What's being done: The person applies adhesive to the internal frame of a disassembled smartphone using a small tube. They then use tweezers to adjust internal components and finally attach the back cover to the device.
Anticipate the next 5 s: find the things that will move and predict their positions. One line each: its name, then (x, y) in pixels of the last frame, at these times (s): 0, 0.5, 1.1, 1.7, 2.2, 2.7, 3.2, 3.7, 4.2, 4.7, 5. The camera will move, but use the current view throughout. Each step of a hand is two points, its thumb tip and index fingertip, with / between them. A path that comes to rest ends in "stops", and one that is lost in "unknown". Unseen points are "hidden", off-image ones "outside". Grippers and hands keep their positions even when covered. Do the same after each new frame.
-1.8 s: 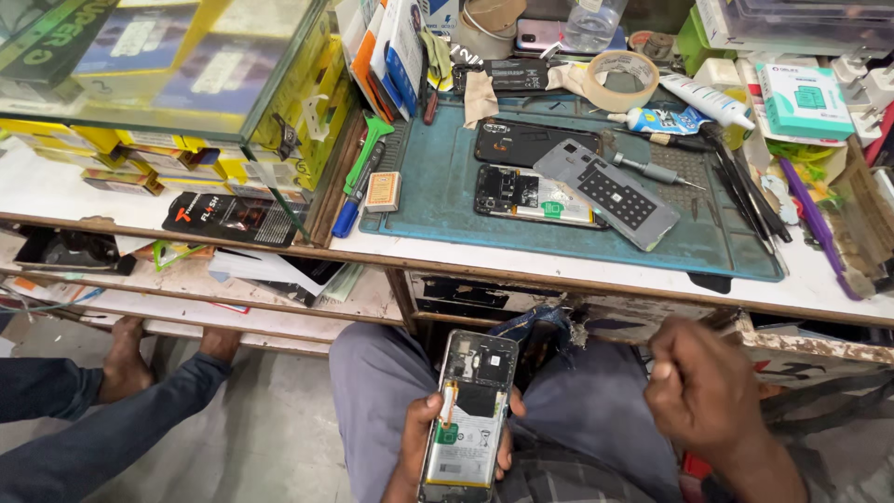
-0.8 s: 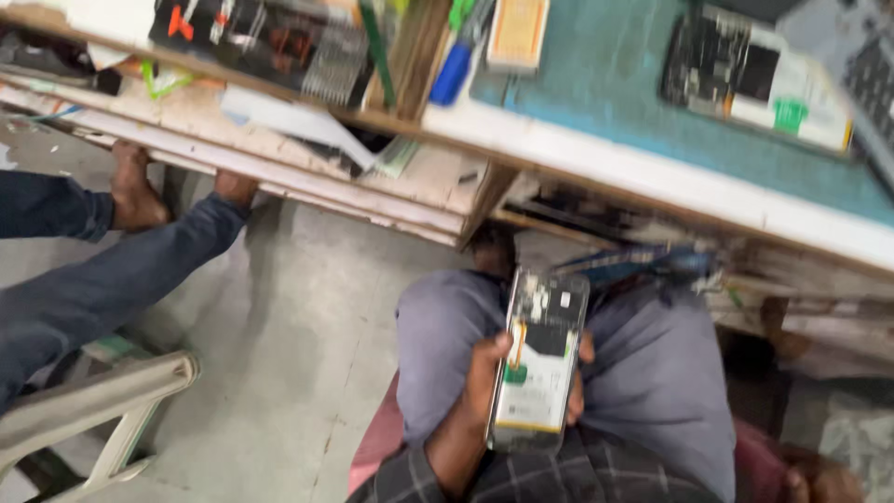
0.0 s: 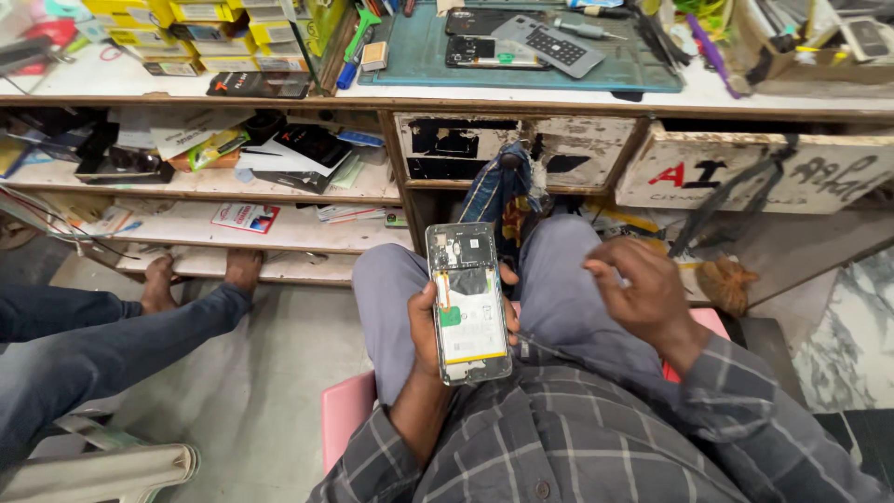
opened smartphone with exposed battery: (468, 303) (476, 310) (460, 299) (444, 269) (445, 268) (441, 269) (423, 261) (376, 252) (412, 271) (425, 279) (421, 275)
grey phone back cover: (548, 45) (548, 45) (548, 45) (533, 13) (543, 16) (541, 15) (477, 138) (432, 259) (452, 287) stops
left hand: (425, 280)/(507, 275) (443, 293)/(505, 286) (427, 273)/(489, 269) (413, 242)/(470, 242) (443, 253)/(469, 247) (442, 255)/(463, 245) (430, 252)/(424, 212) (392, 249)/(418, 211) (417, 262)/(469, 242) (429, 266)/(473, 247) (420, 261)/(475, 247)
right hand: (589, 262)/(593, 263) (516, 298)/(514, 281) (554, 273)/(561, 270) (553, 43)/outside (558, 48)/(595, 1) (557, 51)/outside (496, 190)/(513, 120) (459, 275)/(458, 219) (470, 203)/(467, 192) (486, 207)/(490, 194) (538, 178)/(546, 176)

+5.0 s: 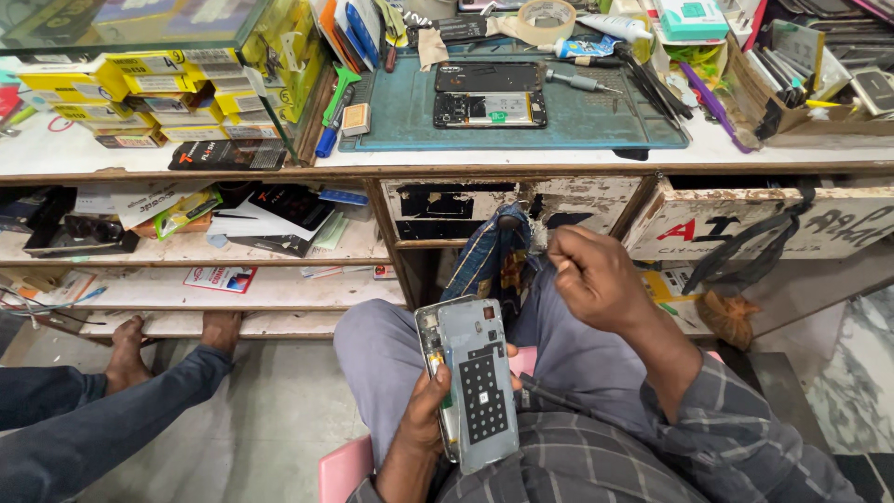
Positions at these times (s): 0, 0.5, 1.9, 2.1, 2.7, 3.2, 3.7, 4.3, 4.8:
opened smartphone with exposed battery: (440, 380) (441, 381) (407, 364) (407, 366) (419, 360) (418, 360) (425, 365) (443, 362) (448, 364)
grey phone back cover: (478, 384) (481, 383) (441, 343) (436, 346) (448, 344) (447, 342) (453, 345) (466, 326) (563, 106)
left hand: (439, 369)/(495, 342) (448, 370)/(492, 333) (395, 338)/(438, 299) (394, 338)/(436, 302) (414, 334)/(447, 303) (410, 336)/(442, 303) (421, 341)/(445, 303) (444, 346)/(453, 309) (427, 342)/(448, 305)
right hand: (558, 267)/(566, 266) (499, 319)/(500, 324) (500, 407)/(502, 380) (491, 412)/(486, 391) (503, 408)/(505, 393) (496, 411)/(499, 396) (504, 418)/(520, 394) (496, 388)/(496, 327) (582, 154)/(585, 111)

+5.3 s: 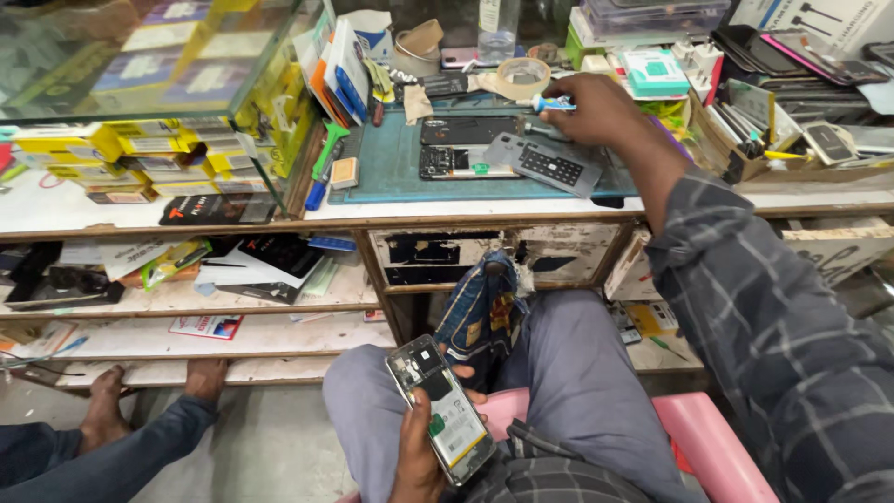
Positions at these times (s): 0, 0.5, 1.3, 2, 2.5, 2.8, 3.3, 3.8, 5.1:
opened smartphone with exposed battery: (440, 409) (436, 406) (446, 421) (460, 432) (454, 426) (460, 424) stops
blue and white glue tube: (557, 103) (536, 182) (490, 350) (500, 385) (495, 375) (497, 373) (489, 373) (478, 357) (491, 357)
small white glue cap: hidden hidden (507, 306) (505, 341) (548, 297) (575, 256) (604, 204) (634, 152) (634, 152)
left hand: (414, 389)/(439, 349) (419, 386)/(436, 350) (449, 426)/(464, 363) (459, 428)/(491, 377) (455, 426)/(477, 369) (461, 421)/(480, 363) (459, 419)/(477, 361) (456, 413)/(470, 352) (458, 401)/(474, 355)
right hand: (544, 119)/(547, 95) (545, 97)/(536, 88) (504, 319)/(495, 310) (504, 334)/(502, 344) (545, 310)/(540, 303) (579, 257)/(574, 245) (622, 160)/(636, 146) (495, 388)/(477, 376) (499, 374)/(497, 345)

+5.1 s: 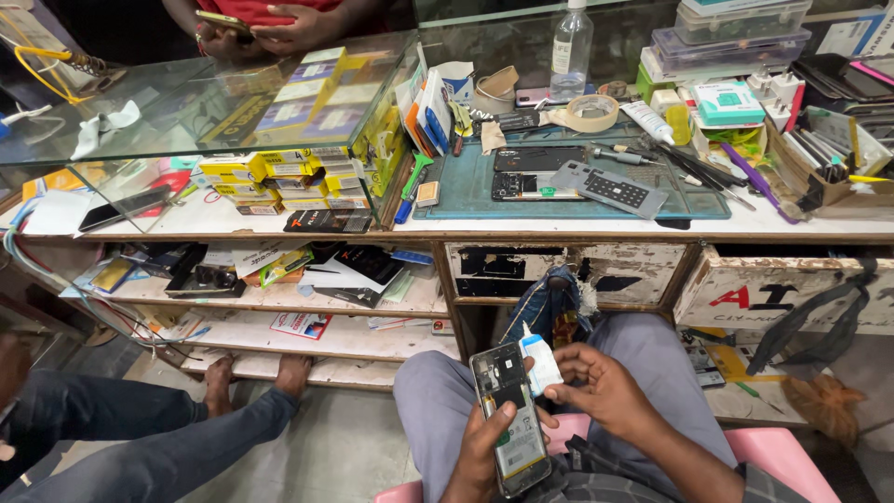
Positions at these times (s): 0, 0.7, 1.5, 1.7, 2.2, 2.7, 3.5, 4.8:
blue and white glue tube: (542, 365) (551, 356) (576, 346) (561, 354) (565, 368) (577, 356) (574, 359) (585, 339)
left hand: (510, 401)/(528, 365) (514, 410)/(540, 374) (504, 400)/(520, 360) (506, 403)/(530, 367) (503, 401)/(527, 363) (450, 383)/(523, 361) (466, 373)/(528, 364) (501, 400)/(535, 372)
right hand: (552, 388)/(551, 361) (564, 378)/(554, 355) (584, 349)/(577, 330) (576, 360)/(570, 339) (565, 371)/(556, 356) (581, 364)/(564, 355) (570, 367)/(558, 350) (585, 358)/(573, 323)

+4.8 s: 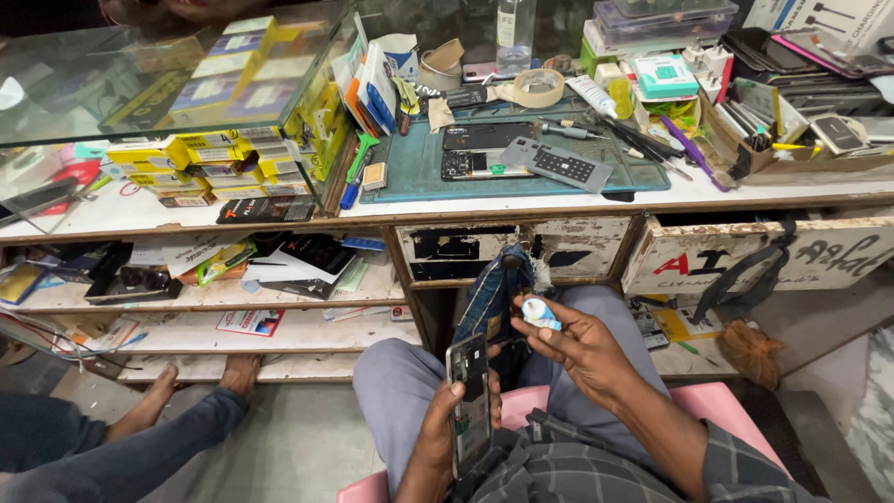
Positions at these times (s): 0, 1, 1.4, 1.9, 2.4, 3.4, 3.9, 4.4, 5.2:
opened smartphone with exposed battery: (471, 407) (464, 401) (473, 409) (495, 409) (486, 407) (486, 406) (481, 403) (477, 403) (469, 398)
blue and white glue tube: (539, 314) (529, 339) (526, 371) (498, 435) (487, 451) (485, 451) (487, 456) (489, 457) (494, 453)
left hand: (458, 382)/(492, 350) (444, 375)/(488, 346) (429, 365)/(477, 338) (457, 366)/(507, 355) (451, 364)/(507, 371) (453, 365)/(504, 364) (444, 364)/(499, 364) (440, 364)/(495, 362) (430, 362)/(488, 364)
right hand: (540, 333)/(527, 299) (532, 348)/(517, 333) (526, 382)/(526, 379) (498, 456)/(504, 432) (488, 469)/(501, 442) (485, 471)/(505, 443) (489, 476)/(497, 447) (495, 474)/(496, 449) (506, 464)/(497, 443)

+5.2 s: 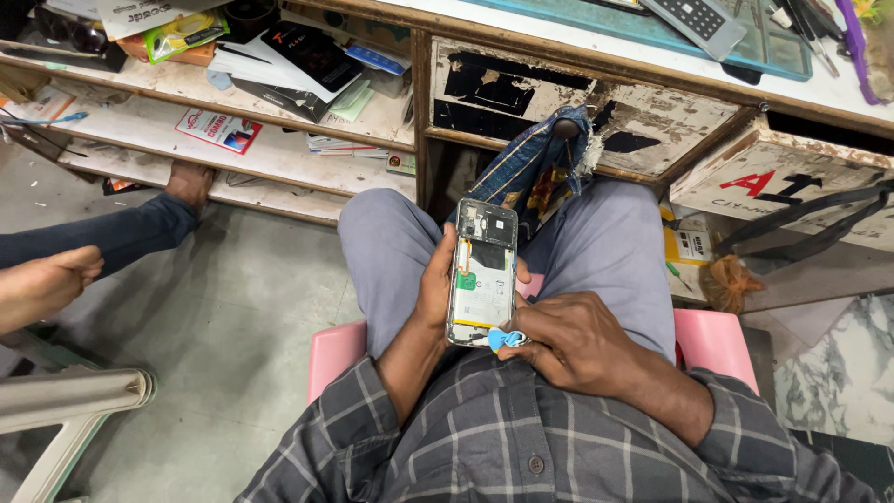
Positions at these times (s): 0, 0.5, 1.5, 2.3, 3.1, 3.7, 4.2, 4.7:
opened smartphone with exposed battery: (482, 274) (478, 272) (460, 261) stops
blue and white glue tube: (504, 338) (504, 338) (515, 325) (514, 326) (522, 324) (522, 326) (523, 323) (523, 317)
left hand: (444, 224)/(514, 242) (440, 222)/(511, 244) (411, 223)/(483, 219) (409, 223)/(490, 233) (411, 224)/(489, 230) (409, 224)/(489, 231) (408, 222)/(492, 240) (402, 218)/(491, 233)
right hand: (514, 351)/(510, 329) (510, 353)/(514, 330) (506, 349)/(511, 315) (500, 341)/(517, 331) (513, 330)/(519, 338) (512, 332)/(524, 341) (513, 331)/(534, 345) (511, 322)/(533, 337)

